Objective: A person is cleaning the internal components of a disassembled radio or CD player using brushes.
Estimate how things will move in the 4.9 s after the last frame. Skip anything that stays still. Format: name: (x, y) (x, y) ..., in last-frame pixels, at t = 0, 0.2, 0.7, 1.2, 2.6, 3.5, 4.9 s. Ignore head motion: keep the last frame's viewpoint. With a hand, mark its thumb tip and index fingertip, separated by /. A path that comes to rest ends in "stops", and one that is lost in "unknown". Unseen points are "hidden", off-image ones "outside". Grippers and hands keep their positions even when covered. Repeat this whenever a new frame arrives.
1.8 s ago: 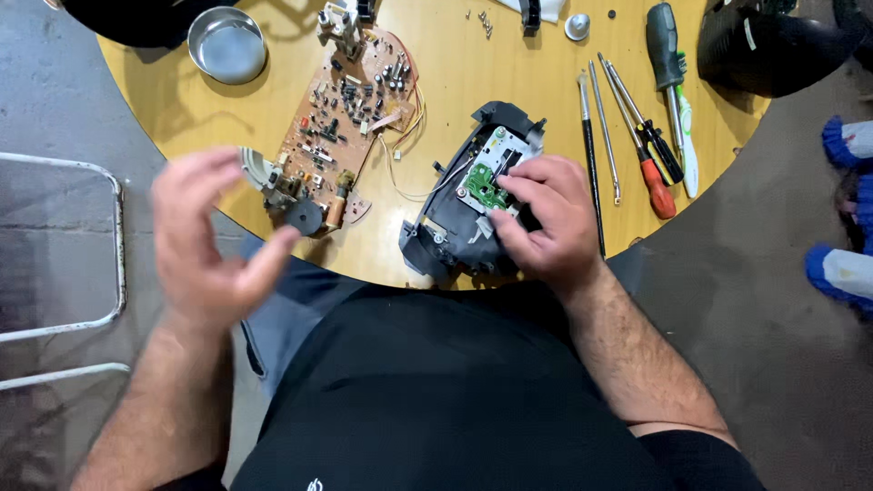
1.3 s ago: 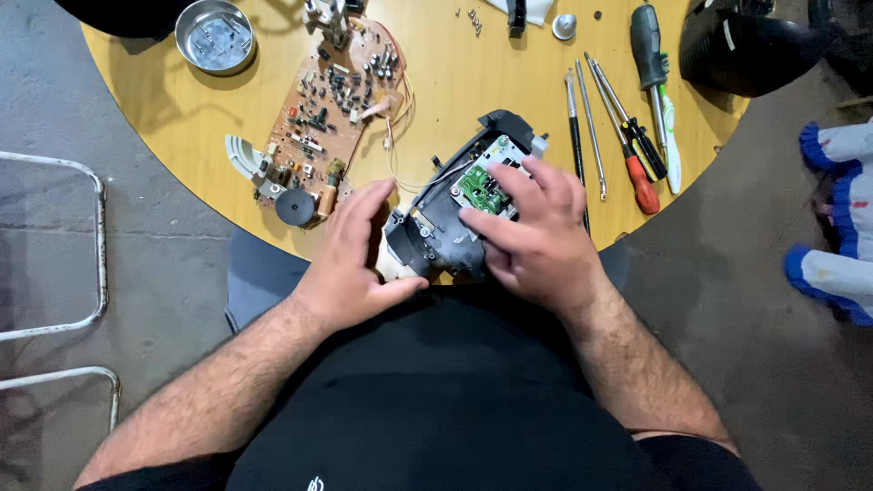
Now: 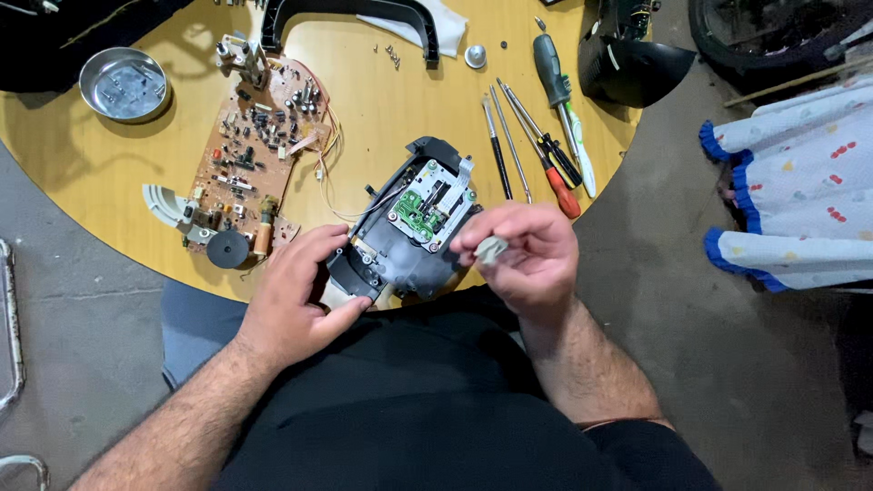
black housing with CD mechanism: (406, 222) (409, 224) (409, 224) (410, 223) (411, 256) (444, 258) (430, 247)
small grey plastic part: (491, 250) (468, 261) (461, 254) (467, 245) (528, 228) (560, 232) hidden
left hand: (367, 299)/(345, 238) (369, 296)/(344, 235) (370, 297)/(347, 236) (371, 299)/(347, 237) (369, 329)/(338, 257) (382, 307)/(377, 243) (368, 346)/(313, 162)
right hand: (475, 272)/(499, 234) (458, 269)/(478, 254) (457, 261)/(463, 235) (459, 253)/(455, 218) (521, 231)/(528, 218) (537, 261)/(551, 204) (546, 263)/(533, 207)

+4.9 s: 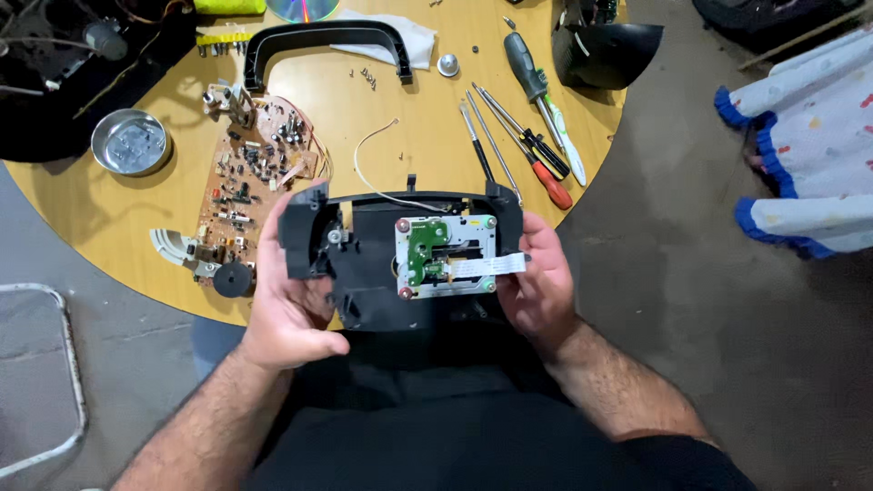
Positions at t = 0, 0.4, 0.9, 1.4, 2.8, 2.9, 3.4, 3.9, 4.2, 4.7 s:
black housing with CD mechanism: (405, 256) (410, 271) (416, 262) (365, 260) (386, 240) (387, 240) (389, 239) (383, 239) (386, 233) (369, 214)
left hand: (352, 358)/(284, 192) (361, 323)/(287, 196) (346, 343)/(301, 225) (395, 355)/(399, 282) (385, 310)/(396, 261) (385, 310)/(391, 260) (383, 307)/(393, 253) (382, 305)/(385, 252) (373, 292)/(383, 230) (281, 260)/(351, 218)
right hand: (522, 258)/(509, 204) (536, 279)/(528, 225) (538, 252)/(522, 199) (471, 296)/(456, 247) (473, 245)/(477, 249) (478, 243)/(481, 252) (467, 246)/(473, 254) (514, 223)/(492, 217) (474, 231)/(470, 222) (493, 227)/(469, 200)

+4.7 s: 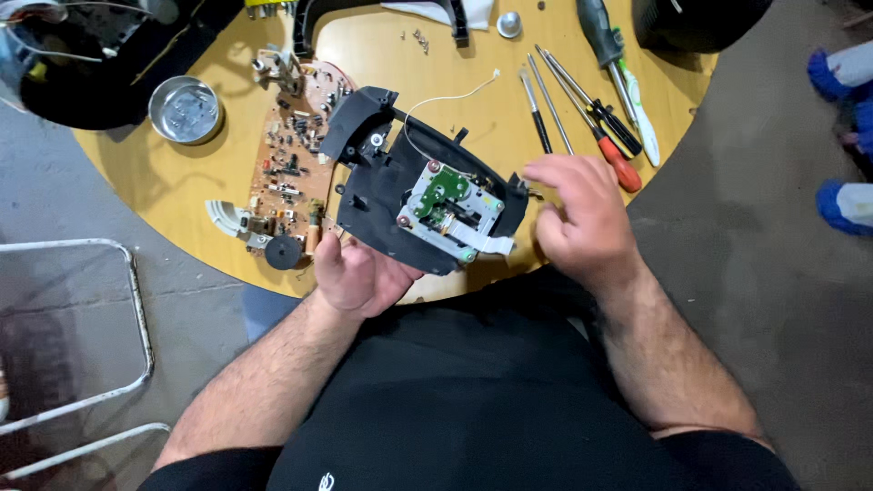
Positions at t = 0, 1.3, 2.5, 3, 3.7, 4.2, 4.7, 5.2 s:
black housing with CD mechanism: (416, 188) (497, 194) (428, 160) (432, 160) (428, 163) (438, 169) (442, 178) (440, 178)
green and white toothbrush: (641, 112) (641, 112) (627, 86) (646, 79) (657, 178) (496, 260) (553, 203) (554, 208)
left hand: (325, 233)/(397, 192) (435, 205)/(437, 173) (394, 224)/(387, 164) (393, 226)/(390, 172) (388, 230)/(393, 184) (398, 233)/(395, 197) (403, 235)/(396, 203) (401, 241)/(395, 203)
right hand: (546, 205)/(523, 175) (562, 265)/(599, 159) (638, 118)/(640, 85) (669, 111)/(668, 65) (667, 205)/(662, 184) (527, 263)/(503, 261) (579, 230)/(562, 215) (590, 235)/(567, 218)

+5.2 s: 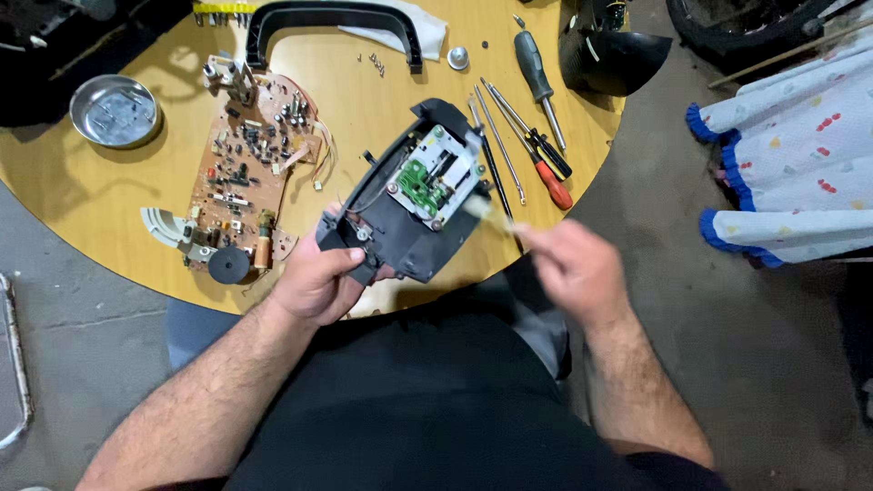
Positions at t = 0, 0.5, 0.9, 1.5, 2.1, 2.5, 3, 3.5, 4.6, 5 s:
black housing with CD mechanism: (405, 195) (416, 208) (415, 205) (410, 207) (416, 216) (418, 217) (420, 218) (417, 217) stops
green and white toothbrush: (506, 225) (491, 237) (492, 239) (488, 242) (478, 221) (462, 230) (475, 208) (469, 214) (442, 267) (445, 270)
left hand: (366, 254)/(360, 218) (374, 265)/(365, 229) (371, 259)/(361, 227) (373, 261)/(363, 228) (378, 266)/(367, 233) (383, 268)/(372, 232) (382, 271)/(374, 236) (387, 268)/(377, 233) (377, 270)/(375, 225) (371, 270)/(370, 227)
right hand: (538, 250)/(518, 234) (512, 255)/(501, 244) (515, 262)/(500, 249) (512, 261)/(498, 250) (505, 242)/(491, 229) (497, 252)/(478, 238) (508, 233)/(489, 217) (505, 243)/(486, 227) (479, 283)/(460, 264) (480, 286)/(462, 270)

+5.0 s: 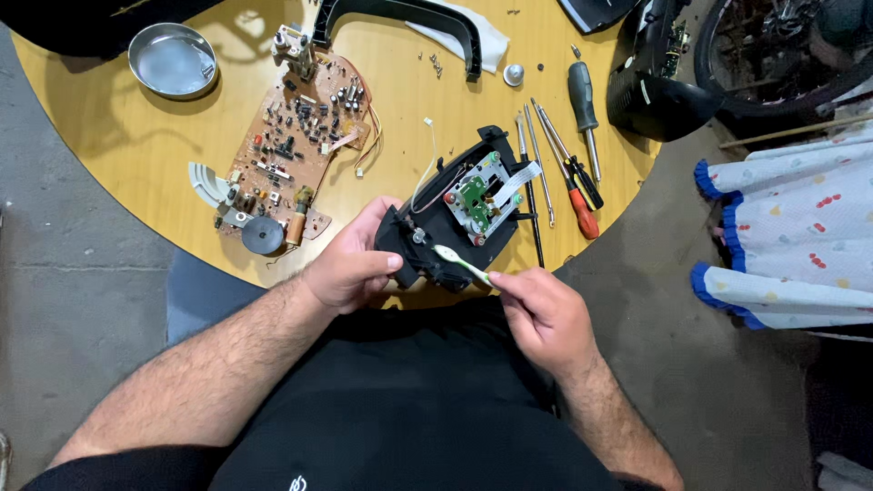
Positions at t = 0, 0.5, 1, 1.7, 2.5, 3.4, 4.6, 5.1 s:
green and white toothbrush: (480, 274) (507, 272) (470, 255) (470, 264) (474, 266) (472, 249) (473, 279) (482, 259)
right hand: (505, 296)/(490, 277) (528, 292)/(513, 274) (498, 279)/(480, 258) (497, 288)/(479, 265) (494, 292)/(484, 276) (493, 283)/(483, 261) (503, 293)/(481, 279) (507, 278)/(490, 261)

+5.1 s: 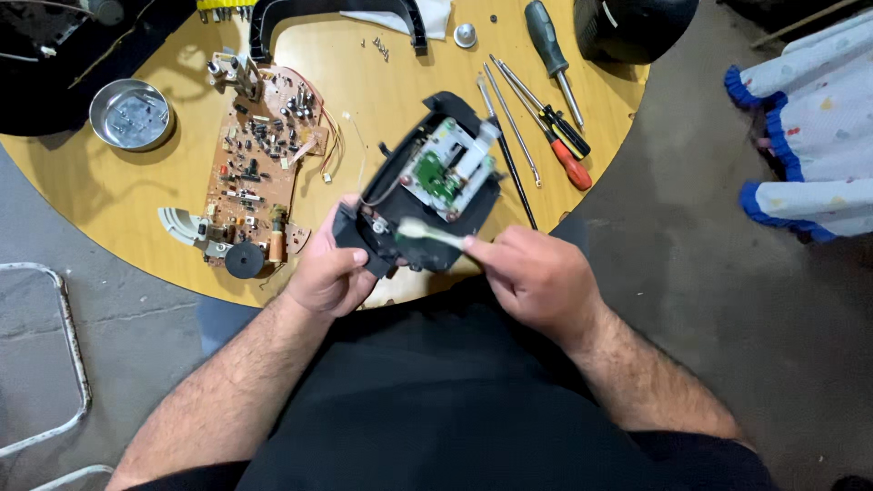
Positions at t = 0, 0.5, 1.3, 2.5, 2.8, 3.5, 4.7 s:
black housing with CD mechanism: (420, 188) (418, 184) (423, 194) (412, 184) (416, 190) (428, 232) (426, 222)
green and white toothbrush: (454, 241) (478, 240) (516, 240) (498, 265) (564, 214) (569, 214) (555, 189)
left hand: (372, 255)/(368, 207) (368, 255)/(361, 212) (358, 253)/(365, 210) (360, 247)/(363, 194) (367, 262)/(362, 210) (362, 285)/(372, 237) (358, 281)/(367, 232)
right hand: (484, 255)/(463, 242) (510, 258)/(490, 245) (544, 255)/(527, 246) (530, 282)/(511, 266) (583, 235)/(573, 216) (592, 220)/(582, 211) (582, 202)/(567, 195)

